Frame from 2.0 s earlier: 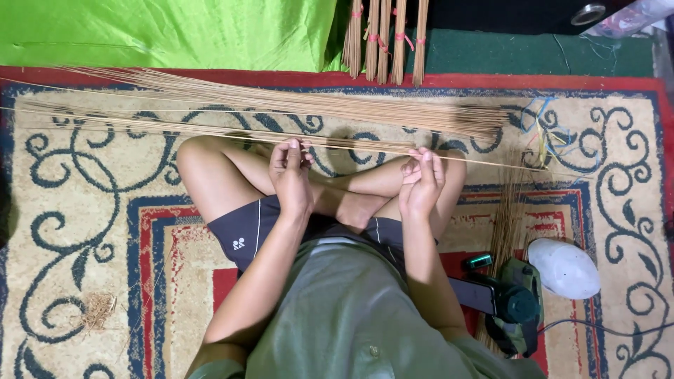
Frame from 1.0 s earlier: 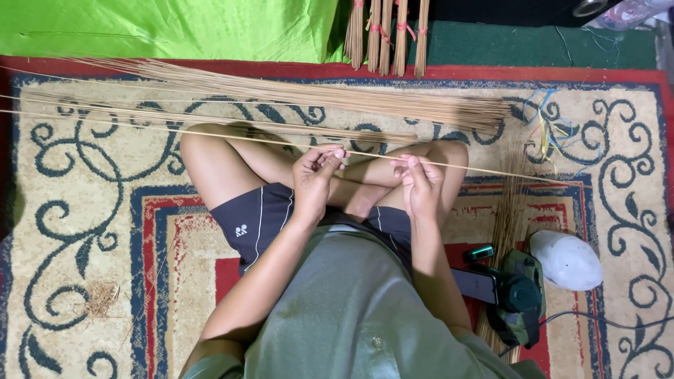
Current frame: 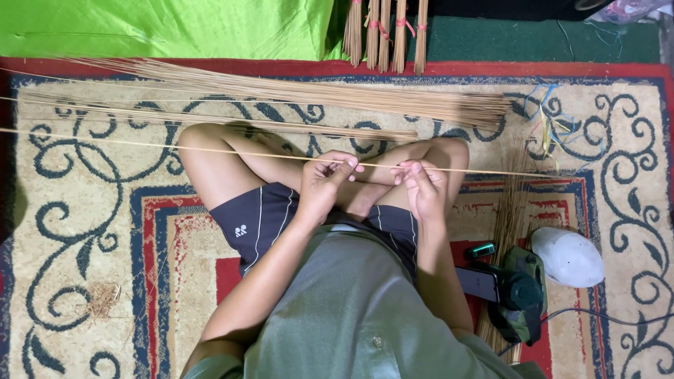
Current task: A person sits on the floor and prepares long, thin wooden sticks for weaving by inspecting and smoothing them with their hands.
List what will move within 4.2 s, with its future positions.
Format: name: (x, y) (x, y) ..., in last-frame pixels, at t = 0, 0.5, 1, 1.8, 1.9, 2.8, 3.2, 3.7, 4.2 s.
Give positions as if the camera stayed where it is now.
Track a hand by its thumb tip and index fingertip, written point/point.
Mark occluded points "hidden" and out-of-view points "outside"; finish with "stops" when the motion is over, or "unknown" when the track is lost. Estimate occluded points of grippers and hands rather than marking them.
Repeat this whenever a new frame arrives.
long thin wooden stick: (284, 157) (276, 159) (264, 158) (266, 165) (276, 160) (348, 153) (389, 151) (390, 157) (394, 156)
left hand: (354, 160)/(359, 159) (354, 159)/(358, 158) (337, 156)/(343, 157) (359, 162)/(364, 164) (336, 153)/(344, 155) (327, 144)/(337, 144) (332, 142)/(343, 146) (350, 153)/(361, 151) (355, 151)/(366, 150)
right hand: (416, 164)/(402, 163) (432, 162)/(418, 160) (423, 166)/(408, 161) (453, 168)/(439, 168) (483, 164)/(474, 161) (434, 153)/(421, 151) (421, 151)/(405, 153) (405, 156)/(391, 156) (432, 155)/(424, 154)

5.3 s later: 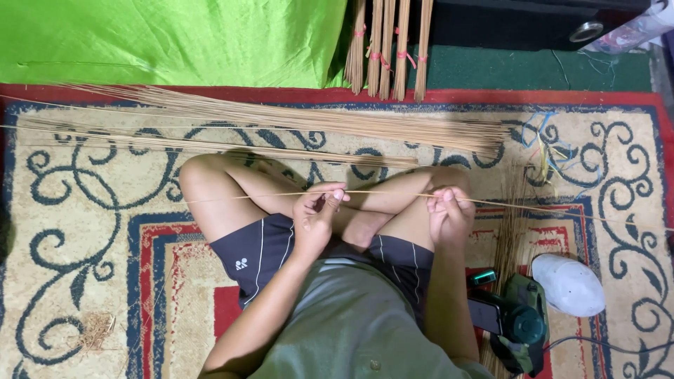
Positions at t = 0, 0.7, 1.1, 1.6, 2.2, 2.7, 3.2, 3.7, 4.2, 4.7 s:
long thin wooden stick: (411, 194) (400, 179) (401, 180) (336, 177) (318, 182) (309, 198) (310, 202) (299, 207) (287, 203) (279, 199)
left hand: (340, 190)/(343, 183) (299, 172)/(300, 163) (327, 171)/(336, 167) (320, 168)/(328, 168) (320, 173)/(333, 173) (357, 200)/(363, 207) (346, 205)/(355, 205) (362, 210)/(368, 208) (365, 211)/(370, 217) (351, 203)/(359, 204)
right hand: (447, 192)/(442, 190) (439, 183)/(432, 180) (416, 183)/(407, 180) (439, 187)/(434, 181) (430, 188)/(418, 184) (417, 206)/(401, 204) (450, 209)/(436, 205) (431, 210)/(416, 209) (437, 212)/(417, 210) (457, 208)/(434, 199)

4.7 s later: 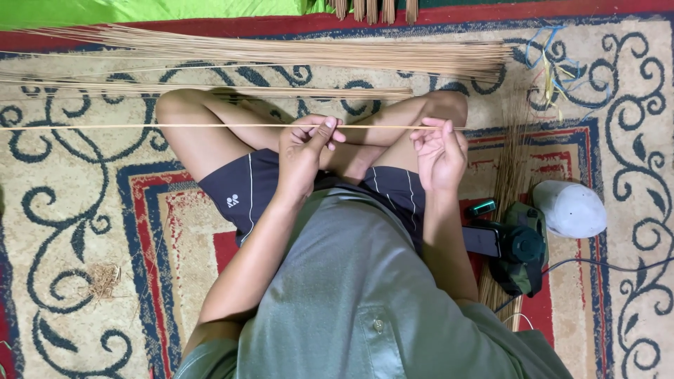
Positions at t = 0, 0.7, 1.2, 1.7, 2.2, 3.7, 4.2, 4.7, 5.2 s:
long thin wooden stick: (258, 125) (256, 112) (299, 104) (266, 90) (255, 93) (216, 65) hidden hidden hidden
left hand: (333, 119)/(341, 121) (301, 96)/(314, 98) (326, 89)/(334, 96) (292, 73)/(300, 77) (289, 71)/(298, 76) (256, 65)/(252, 63) (285, 87)/(279, 70) (308, 101)/(313, 91) (307, 94)/(303, 90)
right hand: (449, 124)/(425, 118) (456, 119)/(446, 117) (402, 106)/(389, 108) (445, 99)/(434, 99) (442, 101)/(435, 104) (401, 69)/(393, 63) (386, 83)/(382, 83) (385, 100)/(381, 85) (395, 91)/(394, 82)

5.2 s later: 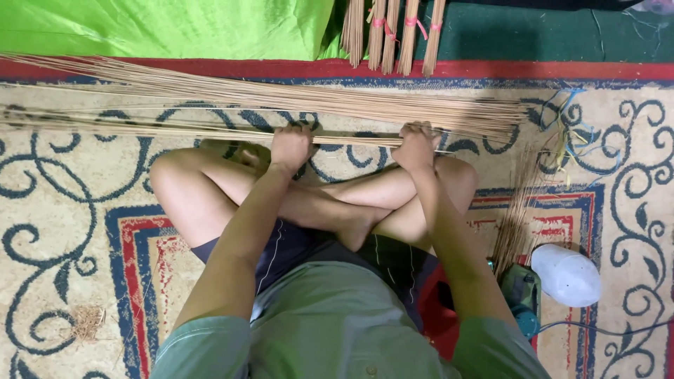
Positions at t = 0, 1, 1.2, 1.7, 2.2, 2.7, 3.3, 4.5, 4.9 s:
small loose bundle of long sticks: (200, 132) (218, 133) (210, 127) (205, 129) (209, 111) (205, 135) (201, 128) (203, 136) (193, 135)
left hand: (308, 143)/(304, 139) (320, 137)/(316, 140) (318, 136)/(317, 142) (317, 138)/(317, 143) (343, 143)/(336, 138) (314, 152)/(307, 152) (302, 145)/(293, 139) (311, 146)/(307, 140) (315, 148)/(311, 139)
right hand: (401, 149)/(400, 138) (451, 111)/(432, 109) (425, 126)/(433, 111) (390, 149)/(393, 143) (394, 147)/(395, 147) (387, 151)/(391, 151) (394, 149)/(396, 142) (429, 107)/(404, 114) (417, 112)/(389, 115)

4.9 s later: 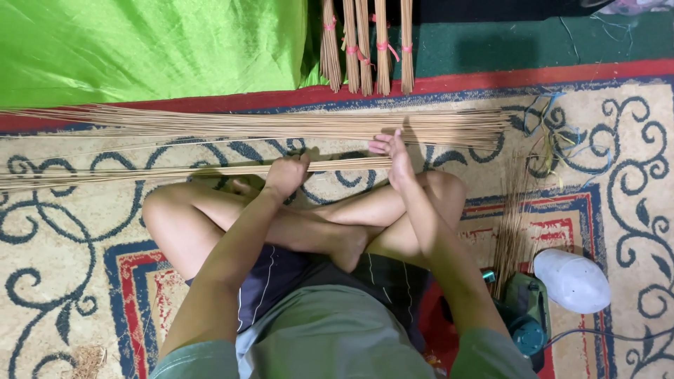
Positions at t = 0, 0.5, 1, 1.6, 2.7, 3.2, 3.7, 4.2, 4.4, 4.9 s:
long thin wooden stick: hidden hidden hidden hidden hidden (291, 133) (282, 206) (293, 256) (280, 266) (244, 283)
left hand: (307, 174)/(303, 166) (306, 175)/(302, 167) (310, 172)/(311, 163) (311, 173)/(313, 161) (300, 137)/(302, 133) (297, 136)/(294, 126) (272, 211)/(273, 214) (275, 272)/(279, 264) (313, 277)/(325, 271) (342, 293)/(352, 295)
right hand: (402, 131)/(376, 136) (348, 176)/(345, 165) (354, 170)/(354, 165) (356, 173)/(354, 160) (372, 138)/(373, 134) (389, 140)/(394, 134) (438, 213)/(431, 206) (443, 256)/(432, 250) (411, 264)/(399, 256) (417, 268)/(398, 262)

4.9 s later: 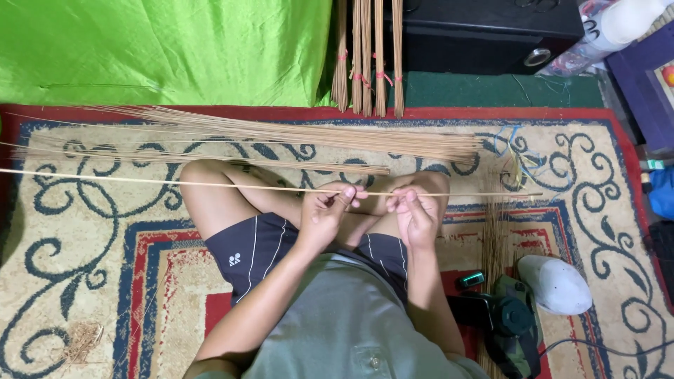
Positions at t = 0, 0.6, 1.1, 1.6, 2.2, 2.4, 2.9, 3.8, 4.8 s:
long thin wooden stick: (274, 188) (268, 192) (274, 192) (278, 155) (311, 183) (313, 187) (322, 187) (346, 192) (357, 190)
left hand: (354, 187)/(362, 189) (366, 189)/(364, 180) (352, 183)/(359, 183) (318, 165)/(324, 166) (345, 175)/(355, 179) (340, 174)/(356, 182) (336, 175)/(350, 182) (344, 182)/(355, 184) (336, 176)/(350, 181)
right hand: (411, 192)/(396, 191) (433, 188)/(424, 187) (447, 187)/(433, 187) (474, 188)/(461, 188) (455, 190)/(447, 192) (437, 195)/(426, 194) (456, 190)/(441, 190) (447, 194)/(435, 193) (426, 194)/(405, 194)

